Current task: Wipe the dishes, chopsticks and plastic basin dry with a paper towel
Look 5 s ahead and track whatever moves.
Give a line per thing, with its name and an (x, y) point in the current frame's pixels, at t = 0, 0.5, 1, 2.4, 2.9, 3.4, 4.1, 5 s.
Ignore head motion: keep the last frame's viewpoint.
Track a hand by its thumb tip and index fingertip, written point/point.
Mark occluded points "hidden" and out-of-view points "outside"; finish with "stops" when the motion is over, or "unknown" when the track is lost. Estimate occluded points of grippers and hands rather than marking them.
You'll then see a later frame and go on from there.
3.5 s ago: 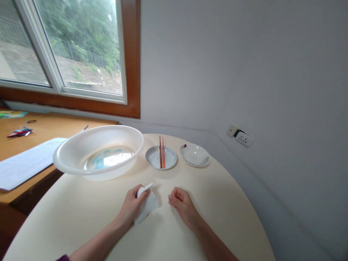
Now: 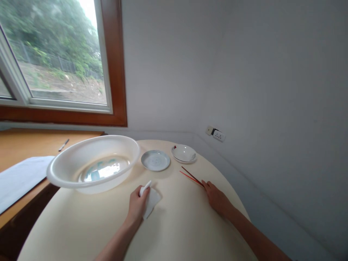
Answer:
white paper towel: (151, 199) (152, 199) (151, 198) (127, 187) (147, 196) (152, 208) (161, 198) (165, 200)
bunch of red and brown chopsticks: (195, 179) (191, 178) (188, 177) (198, 186) stops
blue-grey patterned plate: (156, 160) (156, 160) (156, 160) (157, 218) (156, 222) (155, 217) stops
left hand: (150, 187)/(148, 195) (150, 188)/(148, 195) (148, 186)/(146, 193) (125, 183)/(122, 193) (147, 192)/(143, 201) (139, 188)/(138, 196) (140, 192)/(139, 204) (142, 194)/(142, 204)
right hand: (212, 192)/(201, 181) (200, 187)/(194, 182) (191, 184)/(186, 176) (169, 199)/(163, 202) (146, 204)/(146, 196) (160, 228)/(154, 217) (159, 218)/(157, 202) (165, 210)/(164, 216)

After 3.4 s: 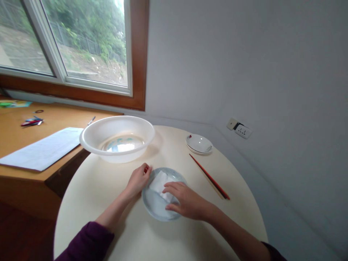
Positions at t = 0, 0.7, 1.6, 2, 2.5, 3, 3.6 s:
white paper towel: (162, 185) (171, 179) (174, 182) (175, 202) (181, 188) (178, 183) (178, 178)
blue-grey patterned plate: (164, 194) (164, 193) (166, 194) (166, 190) (165, 183) (163, 179) (167, 167)
left hand: (152, 166)/(151, 173) (152, 170)/(150, 180) (154, 172)/(153, 180) (152, 170)/(153, 177) (151, 165)/(151, 171) (151, 163)/(150, 165) (159, 183)/(161, 174)
right hand: (168, 203)/(164, 193) (168, 195)/(167, 182) (174, 190)/(172, 195) (182, 204)/(178, 207) (186, 191)/(186, 185) (176, 182)/(178, 188) (176, 173)/(175, 180)

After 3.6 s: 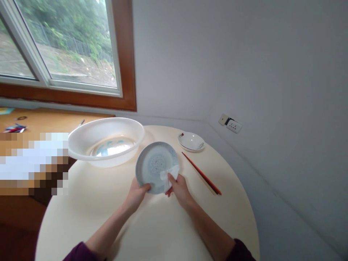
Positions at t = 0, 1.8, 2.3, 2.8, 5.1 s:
white paper towel: (169, 178) (173, 185) (175, 181) (176, 178) hidden
blue-grey patterned plate: (158, 167) (156, 185) (158, 184) (156, 180) (147, 181)
left hand: (149, 185)/(151, 175) (137, 191)/(143, 184) (140, 189)/(150, 178) (144, 167)/(146, 167) (143, 168)/(140, 164)
right hand: (167, 173)/(167, 181) (170, 178)/(171, 184) (174, 171)/(174, 175) (177, 166)/(168, 175) unknown

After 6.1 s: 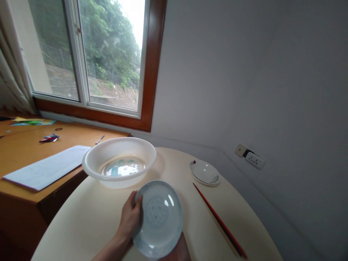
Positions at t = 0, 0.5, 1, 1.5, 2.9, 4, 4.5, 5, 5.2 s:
white paper towel: hidden hidden hidden hidden hidden (192, 210) (178, 229) (176, 217) (172, 208)
blue-grey patterned plate: (157, 219) (162, 230) (168, 236) (159, 219) (159, 217) (161, 204) (160, 202) (163, 194) (164, 187)
left hand: (144, 194)/(144, 196) (151, 200)/(152, 203) (157, 206)/(155, 215) (147, 198)/(146, 202) (148, 196)/(148, 199) (146, 211)/(148, 201) (149, 206)/(149, 204) (148, 199)/(147, 193) (147, 199)/(145, 192)
right hand: (166, 211)/(160, 206) (184, 205)/(166, 208) unknown

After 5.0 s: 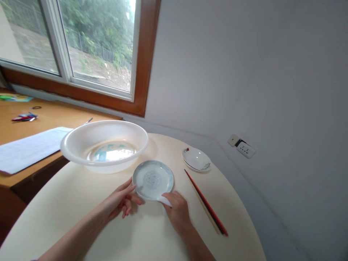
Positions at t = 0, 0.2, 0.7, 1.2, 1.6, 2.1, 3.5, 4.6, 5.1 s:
white paper towel: (165, 201) (162, 193) (163, 186) (164, 186) (165, 185) (170, 182) (186, 163) (174, 211) (130, 230)
blue-grey patterned plate: (153, 180) (155, 173) (158, 167) (160, 168) (161, 169) (155, 167) stops
white dish with red flowers: (197, 159) (197, 159) (197, 159) (197, 159) (197, 159) (197, 159) (197, 159) (164, 182) (143, 199)
left hand: (137, 184)/(137, 178) (136, 184)/(135, 178) (138, 186)/(141, 184) (138, 189)/(140, 187) (137, 189)/(139, 187) (137, 190)/(139, 188) (137, 188)/(140, 188) (131, 182)/(158, 188) (130, 182)/(148, 189)
right hand: (160, 199)/(161, 199) (160, 190)/(161, 191) (165, 186)/(161, 182) (164, 188)/(163, 186) (166, 187)/(163, 184) (169, 182)/(168, 180) (186, 162)/(188, 164) (177, 207)/(170, 208) (125, 242)/(122, 221)

